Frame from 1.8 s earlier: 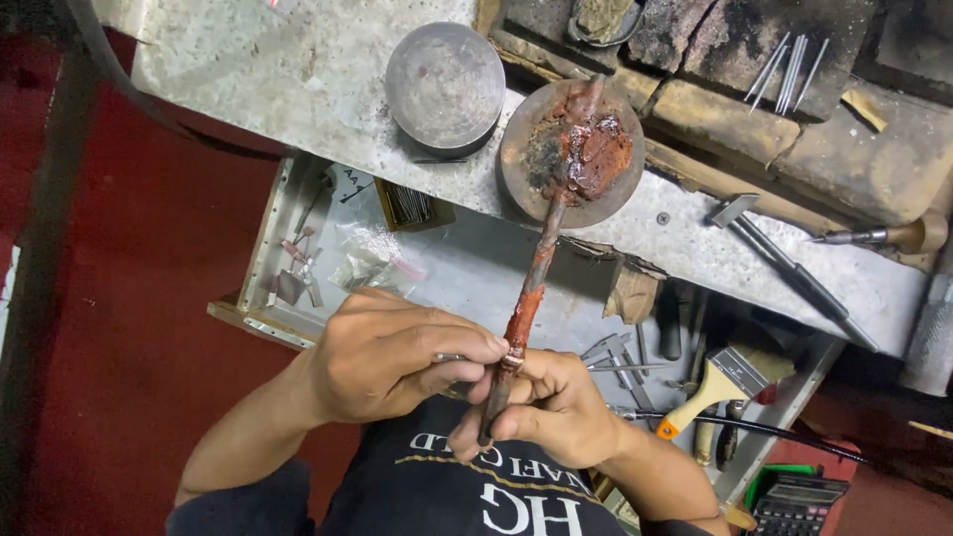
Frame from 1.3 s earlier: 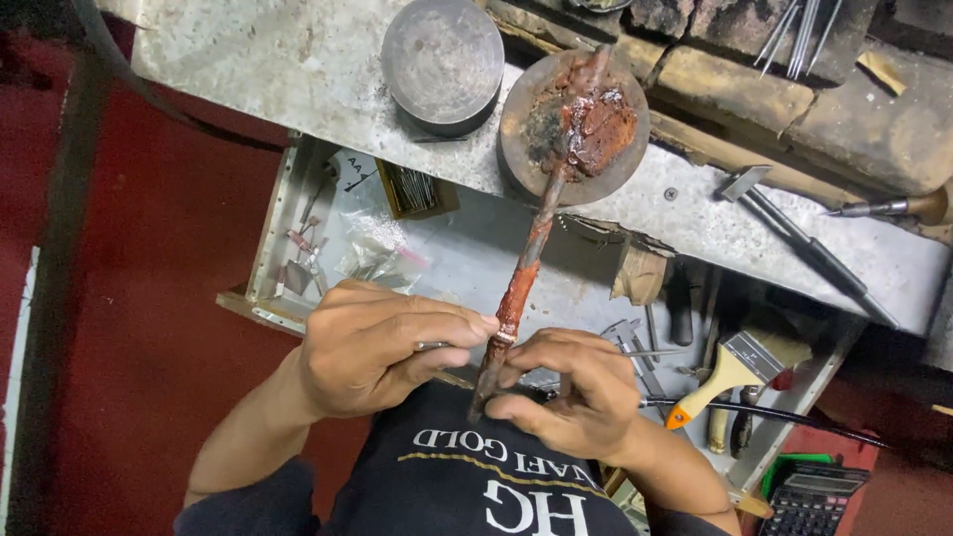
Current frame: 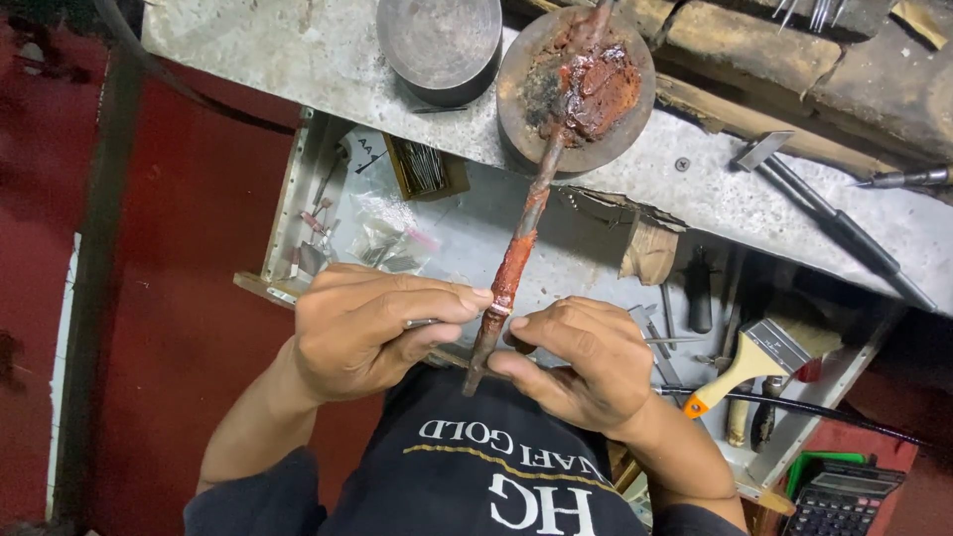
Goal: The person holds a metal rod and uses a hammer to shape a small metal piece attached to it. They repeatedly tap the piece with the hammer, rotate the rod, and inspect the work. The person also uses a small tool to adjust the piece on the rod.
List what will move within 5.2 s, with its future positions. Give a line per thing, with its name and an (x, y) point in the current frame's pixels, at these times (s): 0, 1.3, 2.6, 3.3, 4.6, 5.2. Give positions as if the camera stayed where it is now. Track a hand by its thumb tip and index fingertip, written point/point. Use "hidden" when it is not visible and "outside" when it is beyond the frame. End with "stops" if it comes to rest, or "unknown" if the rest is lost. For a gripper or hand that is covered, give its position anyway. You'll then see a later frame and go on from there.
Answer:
metal rod coated with red wax: (535, 205) (533, 205) (535, 214) (551, 213) stops
graver with round wooden handle: (916, 179) (916, 179) outside (815, 256) (624, 342) (634, 352)
long thin steel tool: (421, 323) (420, 264) (471, 135) stops
left hand: (455, 333)/(470, 303) (425, 264)/(439, 251) (477, 426)/(470, 283) (522, 430)/(502, 296) (524, 431)/(505, 295) (528, 434)/(511, 297)
right hand: (489, 363)/(518, 325) (607, 313)/(626, 293) (944, 228)/outside (768, 243)/(852, 217) (582, 351)/(658, 315) (593, 355)/(669, 333)

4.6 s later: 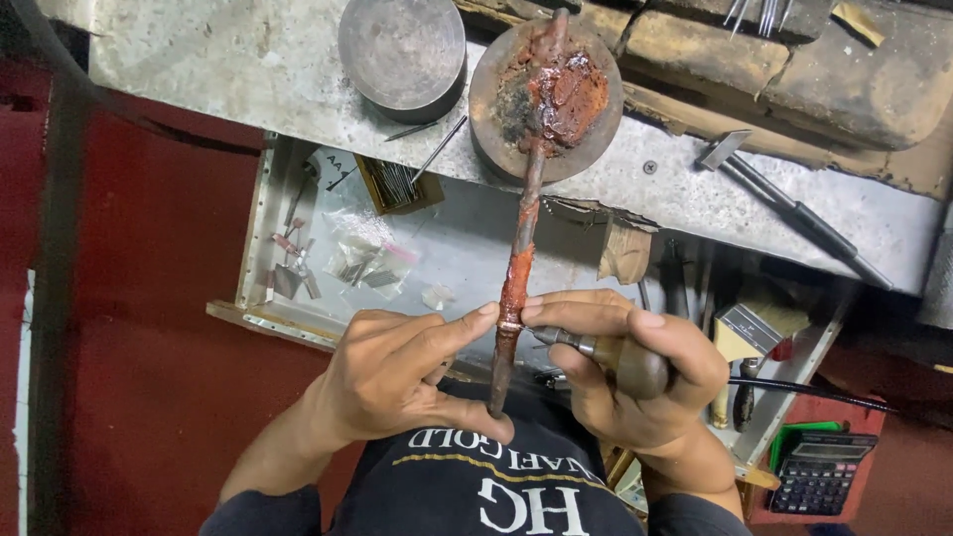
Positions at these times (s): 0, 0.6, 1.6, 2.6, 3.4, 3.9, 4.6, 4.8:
graver with round wooden handle: (608, 353) (616, 364) (607, 369) (632, 318) (623, 316) (620, 319) (619, 338) (618, 339)
right hand: (567, 361)/(638, 323) (578, 364)/(649, 339) (575, 366)/(643, 347) (603, 319)/(656, 277) (583, 319)/(636, 271) (579, 325)/(631, 278) (589, 339)/(643, 296) (587, 340)/(643, 299)

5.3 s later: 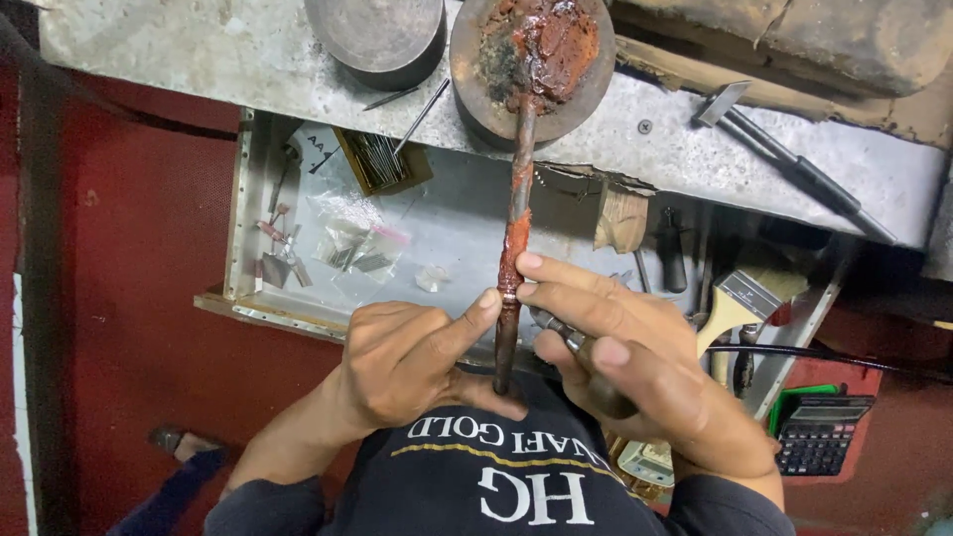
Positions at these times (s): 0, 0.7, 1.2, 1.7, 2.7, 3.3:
graver with round wooden handle: (585, 354) (617, 318) (603, 332) (647, 381) (585, 360) (693, 121)
right hand: (553, 330)/(572, 305) (581, 322)/(643, 297) (558, 334)/(584, 298) (631, 360)/(566, 307) (553, 343)/(540, 299) (689, 145)/(748, 87)

